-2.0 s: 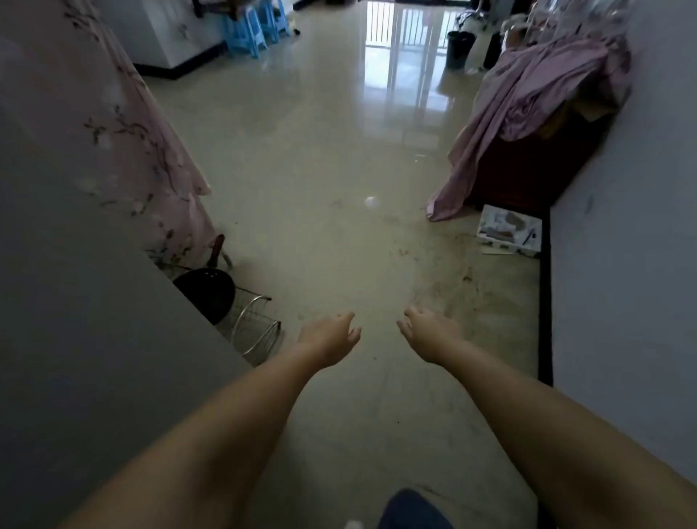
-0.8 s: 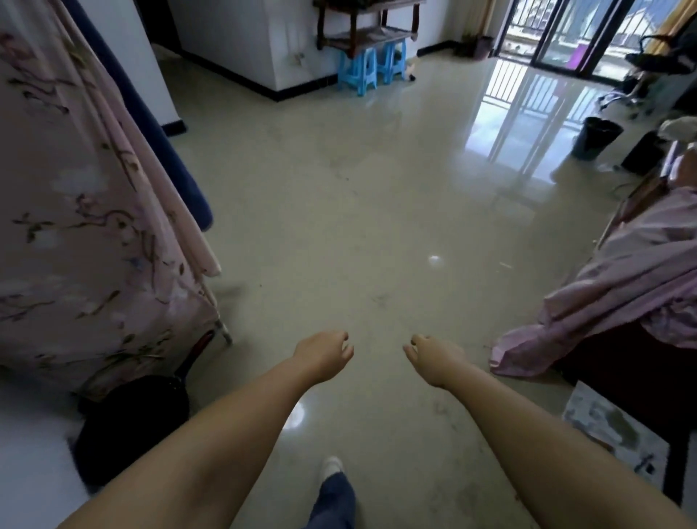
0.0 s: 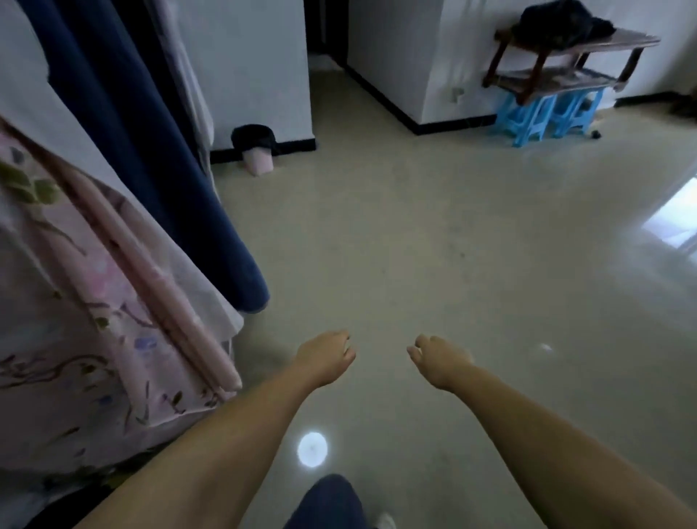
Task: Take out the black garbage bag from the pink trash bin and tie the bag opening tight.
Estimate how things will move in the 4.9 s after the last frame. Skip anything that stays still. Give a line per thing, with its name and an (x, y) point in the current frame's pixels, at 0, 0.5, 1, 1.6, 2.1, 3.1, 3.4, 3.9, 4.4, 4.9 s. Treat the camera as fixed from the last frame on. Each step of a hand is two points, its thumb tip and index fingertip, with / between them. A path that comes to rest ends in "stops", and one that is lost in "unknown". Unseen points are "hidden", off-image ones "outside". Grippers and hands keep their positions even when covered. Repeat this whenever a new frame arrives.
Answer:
pink trash bin: (257, 159) (257, 159) (257, 159) (257, 159) (257, 159) (257, 159) (260, 153) (261, 147) (258, 127) (258, 127)
left hand: (350, 345)/(345, 342) (326, 219)/(321, 225) (302, 159)/(297, 168) (273, 116)/(271, 125) (257, 96)/(256, 104) (245, 144)/(251, 149) (245, 142)/(250, 144) (243, 148)/(246, 147) (244, 143)/(246, 141) (263, 141)/(264, 142)
right hand: (410, 344)/(419, 348) (365, 212)/(372, 219) (330, 150)/(335, 158) (295, 108)/(300, 116) (280, 91)/(282, 97) (267, 142)/(266, 153) (264, 136)/(262, 141) (268, 143)/(266, 144) (273, 138)/(273, 139) (255, 132)/(257, 130)

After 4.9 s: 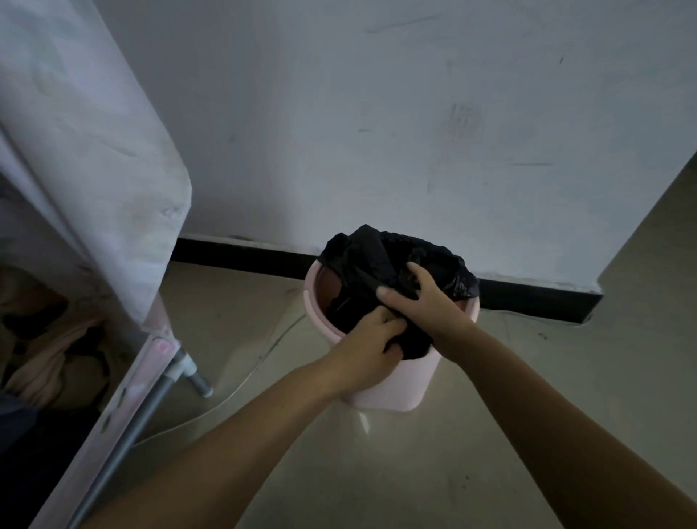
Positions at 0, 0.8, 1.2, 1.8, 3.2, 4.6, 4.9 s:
black garbage bag with paper waste: (387, 278) (415, 303) (416, 306) (399, 326) (467, 425) (405, 382) (413, 380)
left hand: (399, 342)/(407, 338) (376, 298)/(404, 287) (395, 281)/(406, 296) (375, 295)/(404, 292) (442, 337)/(440, 358) (331, 267)/(332, 274) (384, 254)/(409, 229)
right hand: (377, 291)/(394, 268) (438, 292)/(424, 296) (416, 308)/(406, 307) (409, 318)/(399, 263) (472, 373)/(467, 366) (467, 323)/(478, 335) (477, 234)/(472, 222)

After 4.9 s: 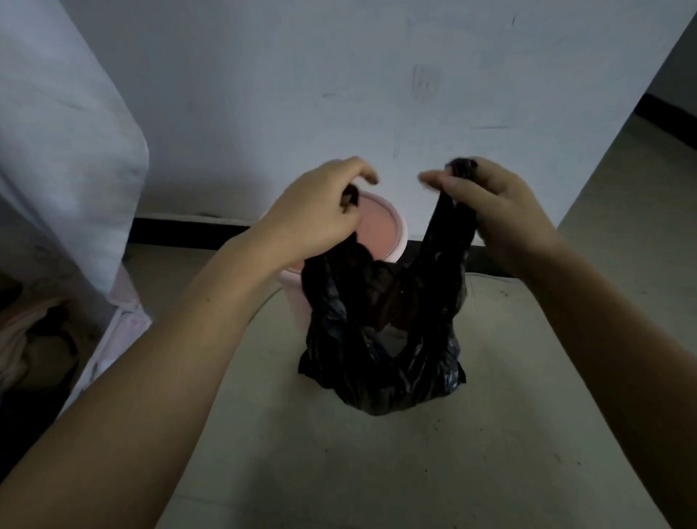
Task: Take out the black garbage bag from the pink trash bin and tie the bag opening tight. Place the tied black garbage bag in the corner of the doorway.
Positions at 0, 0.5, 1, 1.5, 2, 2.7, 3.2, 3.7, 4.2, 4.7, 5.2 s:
black garbage bag with paper waste: (383, 327) (398, 339) (392, 349) (386, 373) (375, 384) (374, 390) (380, 397) (377, 396) (385, 392) (424, 306) hidden
left hand: (349, 206)/(372, 182) (390, 240)/(410, 232) (406, 266)/(399, 264) (377, 269)/(403, 310) (315, 328)/(302, 337) (346, 314)/(344, 322) (399, 320)/(418, 321) (391, 325)/(369, 336) (395, 359)/(375, 374) (449, 176)/(402, 194) unknown
right hand: (433, 179)/(428, 168) (395, 232)/(412, 262) (405, 248)/(391, 269) (402, 288)/(403, 274) (461, 317)/(469, 336) (456, 283)/(452, 290) (380, 319)/(395, 334) (418, 338)/(431, 344) (432, 379)/(441, 385) (540, 209)/(587, 193) unknown

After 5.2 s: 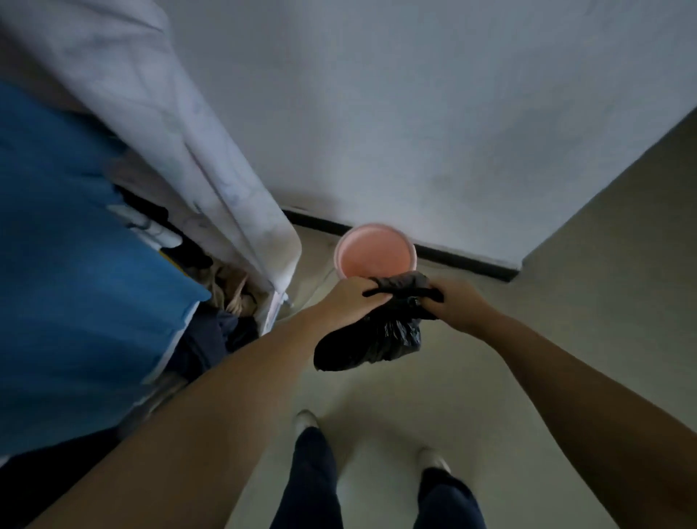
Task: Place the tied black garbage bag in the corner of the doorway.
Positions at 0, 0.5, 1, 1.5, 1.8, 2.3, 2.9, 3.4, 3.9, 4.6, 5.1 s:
black garbage bag with paper waste: (372, 327) (333, 422) outside outside outside hidden hidden hidden hidden hidden hidden
left hand: (388, 294)/(382, 303) (309, 471)/(314, 498) outside unknown
right hand: (422, 301)/(424, 302) (348, 427)/(351, 424) outside unknown

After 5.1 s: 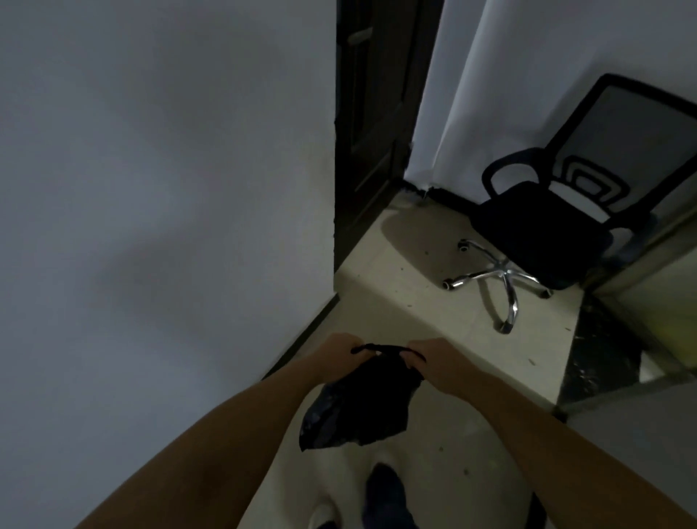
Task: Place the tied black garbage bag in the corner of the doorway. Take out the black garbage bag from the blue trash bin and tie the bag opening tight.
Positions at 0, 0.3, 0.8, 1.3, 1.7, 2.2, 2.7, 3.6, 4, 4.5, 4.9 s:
black garbage bag with paper waste: (363, 402) (358, 364) (332, 338) (329, 350) (330, 350) (330, 350) (330, 350) hidden hidden hidden hidden
left hand: (372, 350)/(353, 363) (355, 300)/(353, 310) (298, 280)/(296, 282) (287, 279)/(285, 284) (300, 276)/(301, 274) (256, 299)/(253, 291) outside unknown
right hand: (402, 351)/(412, 366) (381, 295)/(390, 310) (334, 302)/(344, 305) (332, 327)/(339, 331) (331, 288)/(324, 276) (278, 281)/(263, 264) (203, 455)/(170, 454) unknown

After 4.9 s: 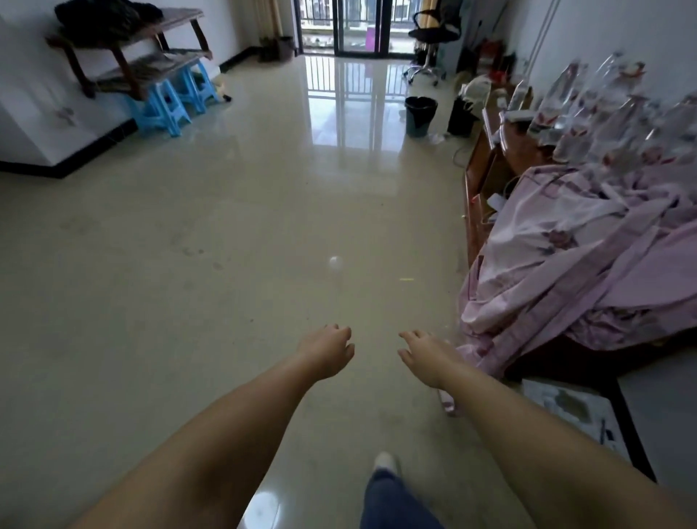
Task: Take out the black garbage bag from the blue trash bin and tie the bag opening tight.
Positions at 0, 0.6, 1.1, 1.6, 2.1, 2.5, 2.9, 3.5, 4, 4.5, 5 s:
blue perforated trash bin: (418, 123) (418, 123) (418, 123) (418, 123) (418, 123) (418, 123) (418, 123) (416, 117) (408, 117) (400, 114) (400, 109)
black garbage bag with food scraps: (420, 108) (420, 108) (420, 108) (420, 108) (420, 108) (420, 108) (420, 108) (420, 108) (412, 110) (404, 109) (406, 104)
left hand: (352, 341)/(345, 335) (368, 183)/(363, 187) (378, 117)/(374, 122) (402, 77)/(398, 83) (402, 55)/(399, 59) (404, 47)/(402, 51) (411, 52)/(409, 57) (407, 101)/(402, 103) (399, 104)/(400, 105) (389, 102)/(389, 104) (389, 96)/(389, 96)
right hand: (400, 348)/(401, 334) (398, 187)/(398, 186) (401, 122)/(402, 123) (423, 79)/(424, 81) (417, 56)/(419, 59) (418, 51)/(420, 54) (427, 55)/(428, 58) (430, 105)/(437, 106) (425, 105)/(427, 108) (418, 107)/(417, 115) (420, 103)/(418, 103)

